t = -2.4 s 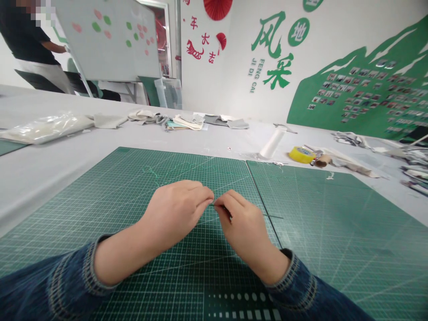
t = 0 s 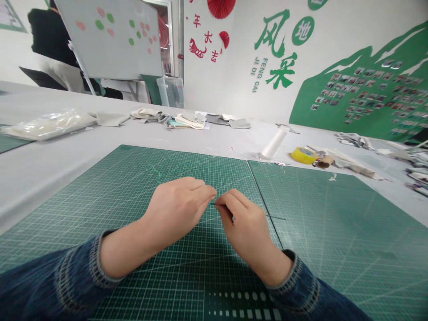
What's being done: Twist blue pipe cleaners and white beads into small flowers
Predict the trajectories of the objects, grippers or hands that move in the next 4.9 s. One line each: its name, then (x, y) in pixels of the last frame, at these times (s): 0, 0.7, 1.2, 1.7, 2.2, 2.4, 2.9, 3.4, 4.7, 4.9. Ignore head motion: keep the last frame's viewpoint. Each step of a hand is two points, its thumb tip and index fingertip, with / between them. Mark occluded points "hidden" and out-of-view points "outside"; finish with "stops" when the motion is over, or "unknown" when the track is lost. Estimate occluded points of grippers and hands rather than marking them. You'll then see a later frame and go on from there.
blue and white flower on green stem: (213, 202) (211, 197) (228, 180) (218, 188) (213, 187) (217, 199) (200, 212) (225, 183) (221, 179) (223, 177)
left hand: (208, 194)/(211, 197) (211, 202)/(211, 206) (220, 201)/(226, 200) (215, 207)/(223, 200) (214, 200)/(217, 197) (214, 196)/(215, 198) (209, 196)/(209, 201) (221, 191)/(219, 192) (222, 188)/(219, 189) (219, 190)/(218, 191)
right hand: (220, 203)/(217, 211) (220, 202)/(222, 206) (231, 190)/(233, 193) (232, 195)/(228, 200) (227, 200)/(223, 206) (226, 201)/(221, 208) (218, 209)/(213, 218) (227, 194)/(231, 198) (224, 194)/(225, 199) (227, 193)/(228, 195)

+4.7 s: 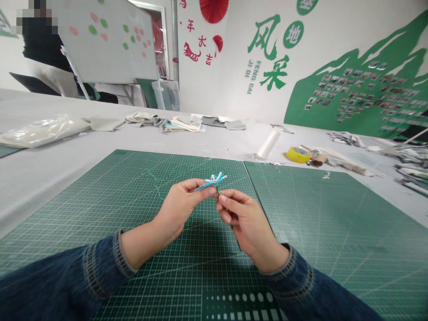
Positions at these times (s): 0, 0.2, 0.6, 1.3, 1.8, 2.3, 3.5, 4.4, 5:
blue and white flower on green stem: (215, 181) (217, 179) (219, 179) (212, 198) (195, 209) (205, 192) (206, 189) (216, 182) (219, 179)
left hand: (217, 190)/(214, 191) (214, 192)/(213, 193) (212, 201)/(215, 199) (202, 196)/(205, 196) (202, 195)/(202, 200) (203, 193)/(203, 196) (206, 200)/(211, 196) (216, 200)/(213, 205) (213, 205)/(216, 202)
right hand: (219, 196)/(220, 201) (221, 195)/(222, 197) (223, 193)/(223, 195) (220, 205)/(213, 208) (217, 207)/(205, 211) (213, 203)/(214, 202) (222, 201)/(215, 203) (223, 196)/(224, 195) (225, 193)/(226, 187)

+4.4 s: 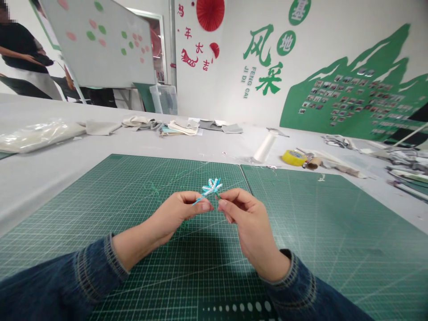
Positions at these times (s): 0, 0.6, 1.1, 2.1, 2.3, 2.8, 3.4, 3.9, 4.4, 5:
blue and white flower on green stem: (213, 187) (216, 184) (206, 194) (195, 209) (208, 192) (215, 186) (204, 195) (189, 220) (206, 194) (217, 184)
thin green thread: (155, 190) (154, 189) (154, 190) (166, 222) (154, 191) (153, 188) (152, 189) (173, 229) (153, 189) (154, 189)
left hand: (212, 206)/(209, 210) (209, 210)/(213, 208) (206, 210)/(209, 206) (197, 207)/(197, 207) (207, 206)/(203, 207) (207, 213)/(213, 209) (208, 211)/(209, 209) (197, 205)/(198, 209) (208, 209)/(204, 212) (208, 208)/(213, 208)
right hand: (219, 201)/(220, 201) (222, 198)/(222, 192) (223, 202)/(214, 204) (208, 216)/(207, 215) (216, 206)/(217, 203) (220, 200)/(221, 199) (221, 204)/(214, 207) (208, 216)/(204, 222) (214, 206)/(215, 204) (223, 196)/(222, 192)

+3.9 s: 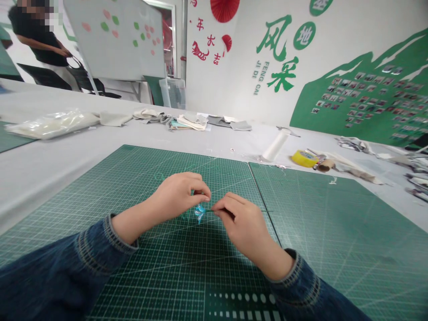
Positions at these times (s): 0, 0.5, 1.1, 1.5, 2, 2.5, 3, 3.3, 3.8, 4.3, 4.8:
blue and white flower on green stem: (199, 211) (217, 187) (227, 179) (219, 186) (203, 208) (210, 194) (226, 180) (225, 180) (218, 187) (211, 204) (199, 213)
thin green thread: (183, 218) (166, 179) (168, 179) (168, 180) (162, 178) (182, 210) (167, 180) (167, 180) (170, 181) (164, 181) (179, 220)
left hand: (207, 197)/(208, 202) (218, 202)/(213, 204) (218, 201)/(223, 202) (216, 203)/(221, 198) (209, 191)/(211, 195) (211, 199)/(212, 203) (223, 200)/(221, 202) (223, 201)/(225, 203) (217, 201)/(221, 199) (212, 194)/(214, 195) (208, 195)/(208, 199)
right hand: (218, 209)/(213, 214) (225, 200)/(225, 198) (233, 191)/(233, 187) (236, 194)/(228, 196) (222, 205)/(215, 212) (223, 202)/(221, 203) (231, 193)/(230, 190) (234, 192)/(232, 190) (234, 195)/(226, 195) (222, 204)/(217, 209) (216, 211)/(210, 215)

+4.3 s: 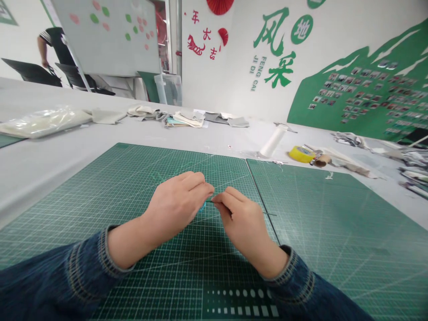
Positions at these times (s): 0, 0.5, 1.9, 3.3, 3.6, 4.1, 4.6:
blue and white flower on green stem: (208, 202) (195, 211) (226, 175) (207, 192) (220, 178) (222, 177) (215, 183)
thin green thread: (158, 179) (175, 218) (166, 178) (182, 214) (164, 178) stops
left hand: (208, 192)/(211, 192) (204, 192)/(205, 197) (217, 197)/(218, 201) (212, 200)/(212, 204) (219, 198)/(217, 203) (219, 199)/(221, 202) (211, 197)/(216, 195)
right hand: (219, 201)/(214, 206) (213, 208)/(207, 213) (232, 187)/(229, 184) (218, 201)/(218, 202) (227, 191)/(225, 187) (229, 189)/(227, 185) (228, 193)/(222, 193)

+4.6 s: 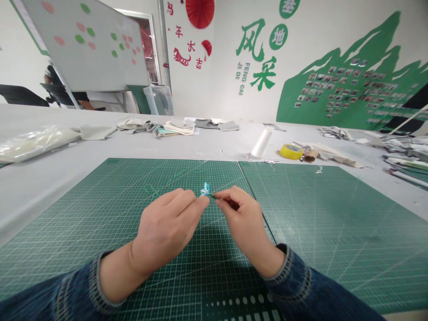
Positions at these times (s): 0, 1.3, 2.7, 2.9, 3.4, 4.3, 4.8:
blue and white flower on green stem: (206, 191) (210, 186) (205, 190) (200, 191) (188, 219) (210, 185) (210, 186)
thin green thread: (154, 191) (152, 190) (152, 191) (153, 192) (170, 229) (154, 193) (154, 194)
left hand: (201, 206)/(207, 203) (211, 205)/(210, 211) (204, 209)/(205, 208) (203, 206)/(203, 206) (198, 200)/(199, 206) (213, 202)/(216, 206) (216, 205)/(216, 215)
right hand: (219, 200)/(213, 200) (218, 198)/(216, 194) (221, 198)/(212, 198) (217, 202)/(208, 205) (206, 213)/(198, 217) (219, 197)/(216, 193) (222, 197)/(217, 195)

